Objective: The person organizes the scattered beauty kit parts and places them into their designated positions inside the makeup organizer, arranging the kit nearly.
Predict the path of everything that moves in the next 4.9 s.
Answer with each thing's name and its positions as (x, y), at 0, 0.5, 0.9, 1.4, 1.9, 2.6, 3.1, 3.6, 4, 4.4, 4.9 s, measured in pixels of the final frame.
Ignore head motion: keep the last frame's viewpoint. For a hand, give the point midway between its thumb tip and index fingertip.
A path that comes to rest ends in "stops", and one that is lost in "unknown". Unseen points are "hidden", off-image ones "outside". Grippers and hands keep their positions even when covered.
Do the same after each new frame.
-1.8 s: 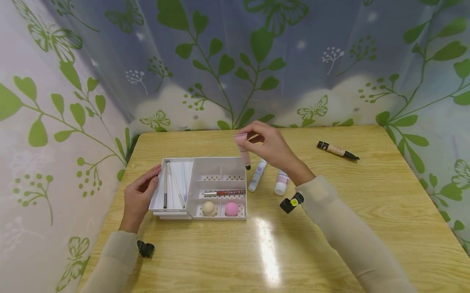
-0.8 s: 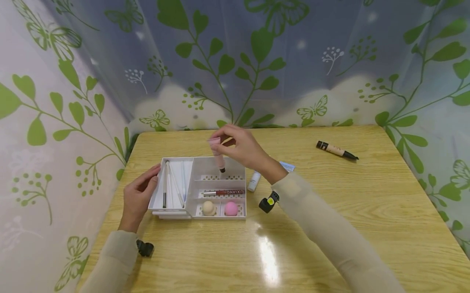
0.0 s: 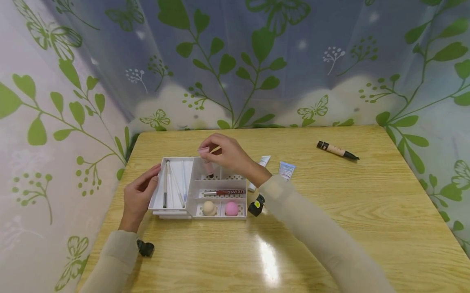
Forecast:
right hand: (202, 153) (199, 157) (198, 159) (197, 162) (198, 164) (201, 162) (215, 158) (229, 153) (241, 151) (257, 154) (274, 156)

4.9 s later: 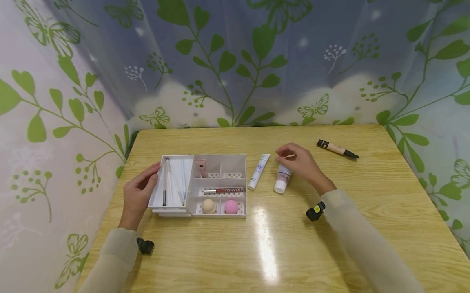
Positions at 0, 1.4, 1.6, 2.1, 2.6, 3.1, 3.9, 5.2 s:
light blue and pink tube with white cap: (283, 177) (283, 176) (283, 176) (283, 176) (287, 177) (288, 171) (278, 158) (252, 145)
right hand: (274, 155) (283, 165) (280, 164) (277, 161) (279, 163) (280, 157) (276, 146) (251, 134)

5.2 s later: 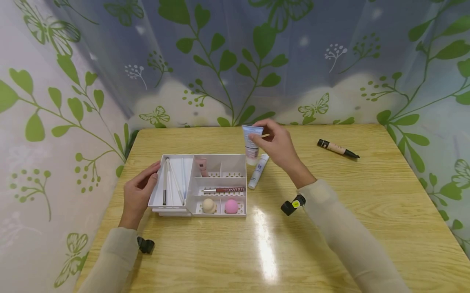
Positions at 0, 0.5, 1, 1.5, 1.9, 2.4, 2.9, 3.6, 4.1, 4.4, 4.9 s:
light blue and pink tube with white cap: (252, 144) (238, 145) (225, 148) (220, 150) (216, 156) (214, 161) stops
right hand: (251, 133) (237, 134) (226, 136) (221, 139) (217, 145) (213, 150) (214, 154) (218, 157) (216, 168) (214, 168) (204, 161)

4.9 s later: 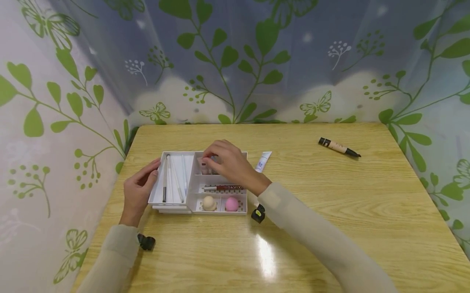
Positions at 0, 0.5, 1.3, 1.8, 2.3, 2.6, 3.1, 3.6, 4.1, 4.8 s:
right hand: (205, 159) (200, 158) (206, 156) (226, 145) (249, 143) (261, 144) (264, 151) (260, 158) stops

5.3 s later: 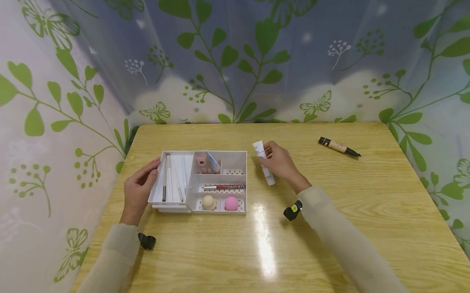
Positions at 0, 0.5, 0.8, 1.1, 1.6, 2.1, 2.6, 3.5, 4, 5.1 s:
slim white tube: (264, 163) (261, 155) (257, 150) (251, 147) (238, 147) (230, 154) (227, 160) stops
right hand: (260, 153) (257, 145) (255, 140) (248, 137) (237, 138) (228, 148) (224, 154) (224, 154) (232, 149) (272, 145)

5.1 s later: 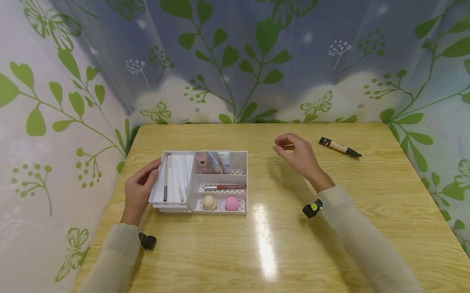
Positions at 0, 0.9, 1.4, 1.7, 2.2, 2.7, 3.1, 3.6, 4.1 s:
right hand: (272, 145) (298, 142) (313, 141) (321, 140) (332, 138) (342, 137) (342, 141) (340, 146) (340, 150)

